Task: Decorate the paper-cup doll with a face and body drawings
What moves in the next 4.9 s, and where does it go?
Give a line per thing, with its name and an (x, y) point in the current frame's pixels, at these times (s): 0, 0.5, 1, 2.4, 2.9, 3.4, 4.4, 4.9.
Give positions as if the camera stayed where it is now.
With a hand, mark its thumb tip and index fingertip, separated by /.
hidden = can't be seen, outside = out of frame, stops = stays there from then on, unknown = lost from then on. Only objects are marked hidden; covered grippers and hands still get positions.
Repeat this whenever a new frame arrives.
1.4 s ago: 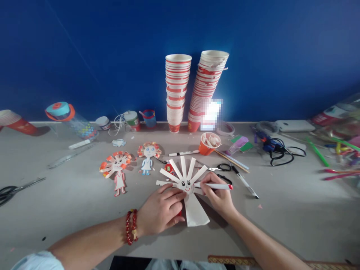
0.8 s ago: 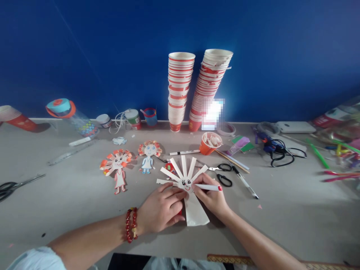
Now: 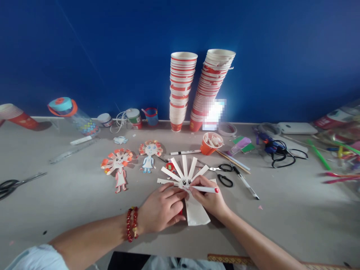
white paper-cup doll with fanned strips: (186, 184) (186, 184) (186, 184) (193, 193) stops
white marker with red end: (205, 189) (206, 189) (207, 189) (247, 196) (241, 201) (240, 210) (230, 217) (236, 225)
red marker cap: (180, 213) (180, 213) (180, 213) (168, 186) (184, 185) (192, 191) hidden hidden
left hand: (187, 220)/(182, 208) (186, 219)/(183, 208) (186, 219)/(182, 208) (174, 189)/(175, 189) (190, 190)/(188, 187) (202, 197)/(195, 193) (212, 194)/(197, 196) (211, 215)/(195, 211)
right hand: (191, 187)/(192, 190) (193, 187)/(194, 191) (194, 188)/(195, 191) (223, 183)/(222, 185) (217, 190)/(218, 191) (214, 195)/(214, 196) (223, 196)/(210, 196) (219, 208)/(204, 205)

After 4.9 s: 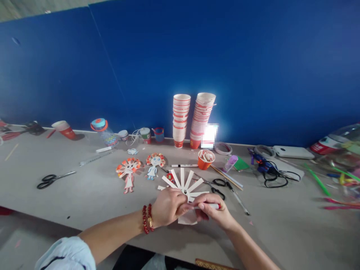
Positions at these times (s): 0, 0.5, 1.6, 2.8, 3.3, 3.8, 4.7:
white marker with red end: (202, 205) (178, 155) (174, 159) stops
left hand: (192, 207)/(184, 209) (171, 157)/(167, 158) (185, 168)/(183, 164) (177, 210)/(183, 201) (177, 216)/(182, 203) (169, 168)/(169, 171) (173, 176)/(171, 169)
right hand: (200, 204)/(191, 205) (217, 179)/(212, 182) (208, 178)/(205, 183) (187, 206)/(185, 195) stops

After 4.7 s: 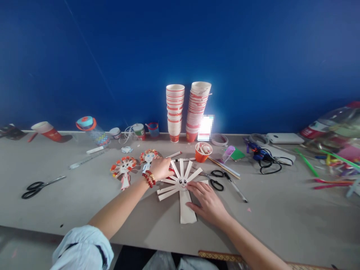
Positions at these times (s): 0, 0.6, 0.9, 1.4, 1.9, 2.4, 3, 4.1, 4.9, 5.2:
white paper-cup doll with fanned strips: (182, 184) (183, 184) (180, 182) (175, 175) stops
small paper doll-body cutout: (170, 168) (163, 159) (166, 163) (178, 184) (184, 189) (179, 199) stops
left hand: (172, 172)/(169, 165) (167, 154)/(166, 152) (168, 159)/(167, 155) (179, 178)/(177, 177) (173, 195)/(179, 190) (173, 210)/(179, 201) (174, 215)/(182, 201) (174, 214)/(181, 199) (174, 212)/(180, 199) (173, 211)/(180, 199)
right hand: (188, 201)/(185, 187) (189, 201)/(186, 188) (183, 197)/(182, 183) (184, 187)/(181, 185) (187, 185)/(188, 180) (186, 198)/(182, 198) (184, 195)/(181, 196) stops

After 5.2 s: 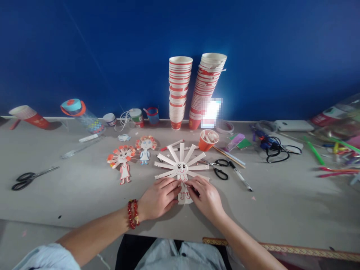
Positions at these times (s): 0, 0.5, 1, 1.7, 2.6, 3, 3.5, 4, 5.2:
left hand: (177, 201)/(184, 189) (177, 201)/(184, 191) (177, 201)/(184, 191) (178, 202)/(184, 191) (178, 203)/(183, 190) (180, 203)/(187, 190) (177, 199)/(189, 191) (180, 203)/(187, 191) (183, 211)/(188, 192)

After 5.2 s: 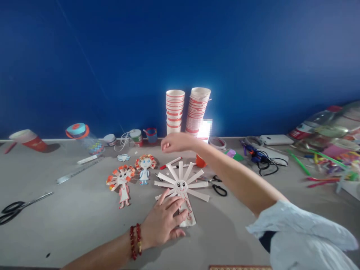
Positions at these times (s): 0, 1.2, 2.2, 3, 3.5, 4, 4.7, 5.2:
thin black pen: hidden (251, 215) (205, 199) (204, 197) (203, 198) (203, 199) stops

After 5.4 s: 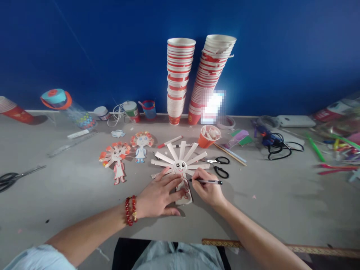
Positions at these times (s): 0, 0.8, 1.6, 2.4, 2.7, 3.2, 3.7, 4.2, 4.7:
right hand: (195, 180)/(196, 184) (194, 182)/(194, 184) (193, 182)/(193, 184) (193, 186)/(194, 188) (194, 188)/(196, 190) (196, 189)/(199, 192) (194, 182)/(194, 184) stops

